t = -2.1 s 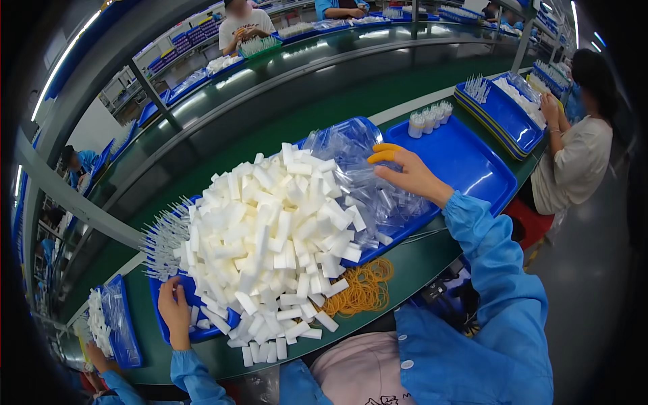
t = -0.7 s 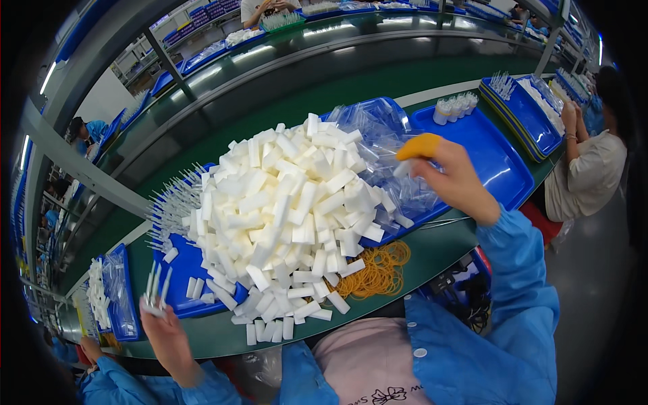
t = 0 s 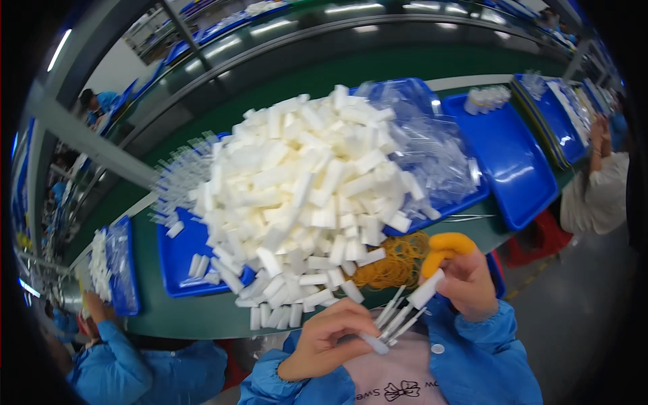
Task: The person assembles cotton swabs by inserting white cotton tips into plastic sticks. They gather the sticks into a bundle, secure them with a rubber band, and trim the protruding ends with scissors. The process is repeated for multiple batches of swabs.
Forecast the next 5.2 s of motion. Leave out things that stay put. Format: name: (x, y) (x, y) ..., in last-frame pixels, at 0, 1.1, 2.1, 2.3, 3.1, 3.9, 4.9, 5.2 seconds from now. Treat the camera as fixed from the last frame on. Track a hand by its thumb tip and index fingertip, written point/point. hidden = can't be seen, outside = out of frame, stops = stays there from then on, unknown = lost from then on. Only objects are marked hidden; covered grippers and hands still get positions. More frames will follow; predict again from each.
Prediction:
white plastic stick bundle: (387, 328) (387, 321) (373, 306) (373, 305) (386, 311) (381, 304) (406, 319) (403, 314)
white foam tip: (426, 290) (397, 317) hidden hidden hidden hidden hidden hidden
white foam tip: hidden hidden (407, 175) (422, 173) (412, 277) (390, 301) hidden hidden
white foam tip: (429, 212) (429, 212) (429, 212) (429, 212) hidden (446, 236) (440, 286) (430, 302)
left hand: (372, 349)/(379, 332) (376, 342)/(375, 325) (364, 328)/(357, 312) (364, 327)/(356, 311) (370, 331)/(376, 327) (365, 322)/(365, 306) (384, 337)/(394, 333) (384, 338)/(399, 333)
right hand: (439, 288)/(433, 247) (427, 288)/(421, 264) (426, 192)/(426, 178) (435, 183)/(433, 168) (421, 266)/(412, 259) (452, 246)/(457, 234) (443, 293)/(435, 269) (443, 299)/(434, 286)

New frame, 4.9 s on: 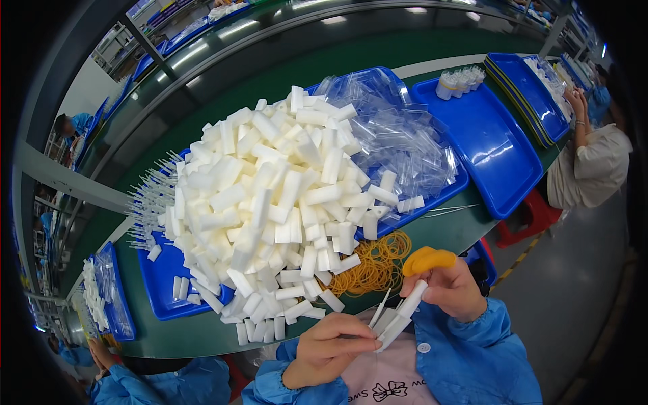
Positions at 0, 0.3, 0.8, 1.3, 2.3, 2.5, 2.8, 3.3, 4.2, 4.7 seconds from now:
white plastic stick bundle: (386, 325) (383, 320) (373, 313) (371, 313) (379, 323) (377, 324) (378, 328) (371, 314) (380, 325) (377, 330)
white foam tip: (412, 299) (404, 314) hidden hidden hidden hidden hidden hidden hidden hidden
white foam tip: (410, 205) (410, 205) (410, 205) (418, 204) (398, 293) (388, 326) (385, 331) hidden hidden hidden
white foam tip: hidden hidden hidden hidden hidden hidden hidden (386, 210) (397, 306) (389, 336)
left hand: (366, 345)/(374, 342) (367, 345)/(379, 341) (362, 335)/(357, 320) (356, 334)/(352, 318) (363, 346)/(371, 342) (367, 348)/(369, 342) (363, 344)/(359, 330) (353, 337)/(356, 328) (356, 347)/(372, 348) (363, 353)/(368, 350)
right hand: (422, 296)/(411, 273) (424, 301)/(413, 289) (429, 213)/(432, 200) (429, 211)/(433, 200) (415, 286)/(403, 266) (404, 310)/(391, 295) (401, 312)/(389, 294) (386, 219)/(389, 206) (416, 289)/(398, 287) (397, 329)/(391, 314)

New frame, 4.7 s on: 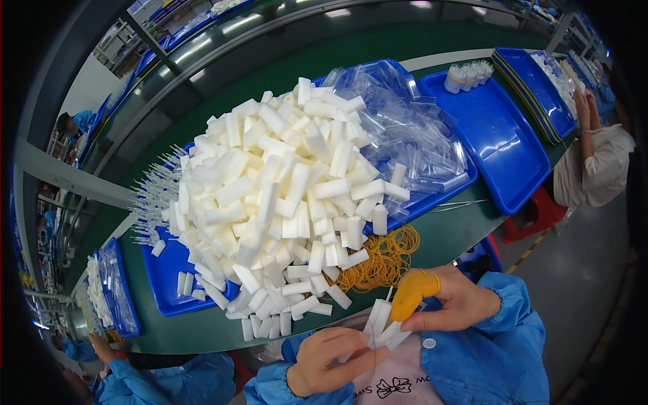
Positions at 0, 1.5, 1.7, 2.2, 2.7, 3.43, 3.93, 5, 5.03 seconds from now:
white plastic stick bundle: (385, 327) (358, 307) (356, 304) (358, 303) (362, 306) (353, 291) (358, 301) stops
clear plastic sleeve: hidden (383, 282) (401, 265) (395, 275) (389, 289) (391, 282) (381, 300) hidden hidden
left hand: (370, 350)/(376, 347) (369, 335)/(339, 296) (367, 341)/(334, 298) (368, 334)/(340, 297) (372, 342)/(350, 305) (337, 322)/(324, 278) (347, 327)/(331, 298) (340, 327)/(325, 301) (340, 328)/(325, 301)
right hand: (405, 327)/(399, 312) (384, 291)/(368, 254) (405, 276)/(399, 237) (396, 290)/(390, 251) (393, 298)/(386, 261) (410, 278)/(407, 253) (399, 302)/(396, 277) (413, 221)/(419, 206) (411, 222)/(418, 207)

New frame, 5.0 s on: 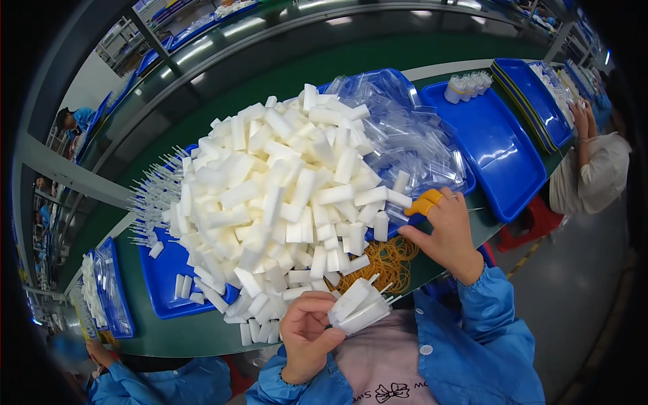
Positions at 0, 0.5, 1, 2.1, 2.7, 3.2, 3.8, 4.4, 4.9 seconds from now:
white plastic stick bundle: (359, 308) (358, 307) (371, 306) (364, 293) (376, 315) (362, 308) (369, 305) (375, 302) (381, 307)
clear plastic sleeve: (398, 216) (446, 231) (417, 264) (398, 281) (386, 317) hidden hidden hidden hidden
clear plastic sleeve: hidden hidden hidden hidden hidden hidden (419, 246) (409, 275) (407, 292)
left hand: (342, 332)/(328, 305) (344, 333)/(329, 304) (366, 334)/(342, 300) (357, 324)/(340, 295) (366, 343)/(355, 309) (352, 336)/(336, 302) (360, 334)/(341, 303) (367, 332)/(352, 301) (366, 335)/(371, 310)
right hand: (412, 228)/(419, 213) (441, 242)/(444, 225) (433, 252)/(427, 233) (408, 281)/(411, 259) (403, 324)/(407, 304) (415, 219)/(419, 204) (440, 236)/(432, 224) (425, 270)/(423, 253) (422, 285)/(420, 264)

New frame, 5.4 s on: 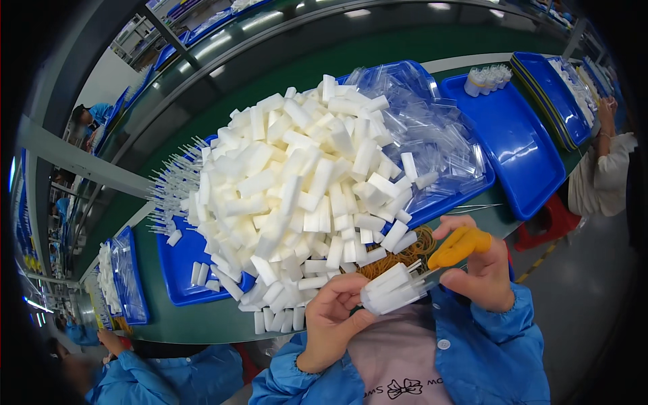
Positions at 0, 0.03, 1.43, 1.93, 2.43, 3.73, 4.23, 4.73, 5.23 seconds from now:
white plastic stick bundle: (391, 291) (393, 292) (381, 291) (385, 292) (388, 298) (395, 305) (383, 295) (393, 310) (372, 290)
clear plastic sleeve: hidden hidden (452, 189) (420, 264) (437, 278) (440, 286) (421, 290) (402, 312) hidden
left hand: (377, 316)/(365, 282) (378, 318)/(366, 285) (367, 317)/(356, 279) (377, 321)/(359, 279) (377, 326)/(363, 282) (381, 332)/(374, 299) (371, 326)/(358, 289) (382, 340)/(369, 307) (360, 319)/(340, 286)
right hand: (439, 281)/(439, 256) (437, 286)/(437, 261) (445, 193)/(441, 177) (442, 271)/(442, 217) (443, 291)/(443, 241) (443, 306)/(436, 268) (433, 295)/(438, 265) (413, 330)/(419, 308) (435, 194)/(439, 181)

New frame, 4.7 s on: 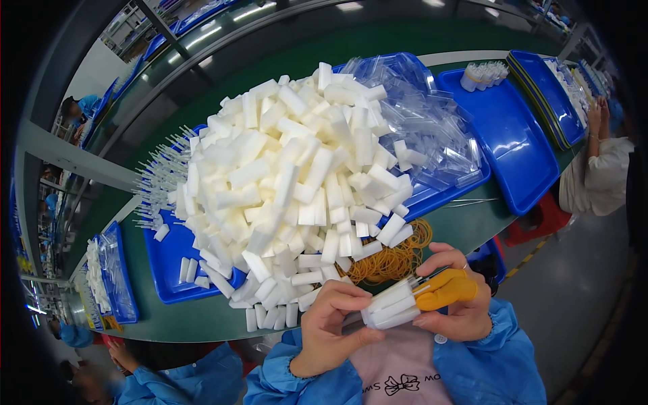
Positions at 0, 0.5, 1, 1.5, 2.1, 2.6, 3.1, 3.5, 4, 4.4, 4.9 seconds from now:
white plastic stick bundle: (392, 306) (371, 285) (381, 283) (391, 290) (397, 297) (395, 312) (388, 323) (359, 319) (361, 309) (389, 311) (386, 313)
clear plastic sleeve: hidden hidden (437, 220) (428, 261) (424, 287) hidden hidden hidden hidden hidden hidden
yellow rubber band: hidden hidden hidden hidden hidden hidden hidden (417, 232) (432, 219) (404, 291) (379, 325)
left hand: (381, 336)/(367, 303) (358, 316)/(337, 281) (371, 315)/(349, 286) (386, 323)/(362, 300) (392, 330)/(387, 291) (383, 310)/(410, 288) (380, 324)/(402, 301) (363, 328)/(383, 300) (378, 326)/(385, 269) (415, 326)/(396, 265) (404, 325)/(401, 295)
right hand: (413, 326)/(419, 303) (432, 188)/(437, 174) (451, 217)/(450, 195) (445, 253)/(445, 227) (440, 289)/(442, 253) (411, 337)/(405, 265) (388, 348)/(374, 319) (428, 241)/(430, 228) (446, 223)/(449, 217) (424, 289)/(427, 279) (405, 352)/(386, 349)

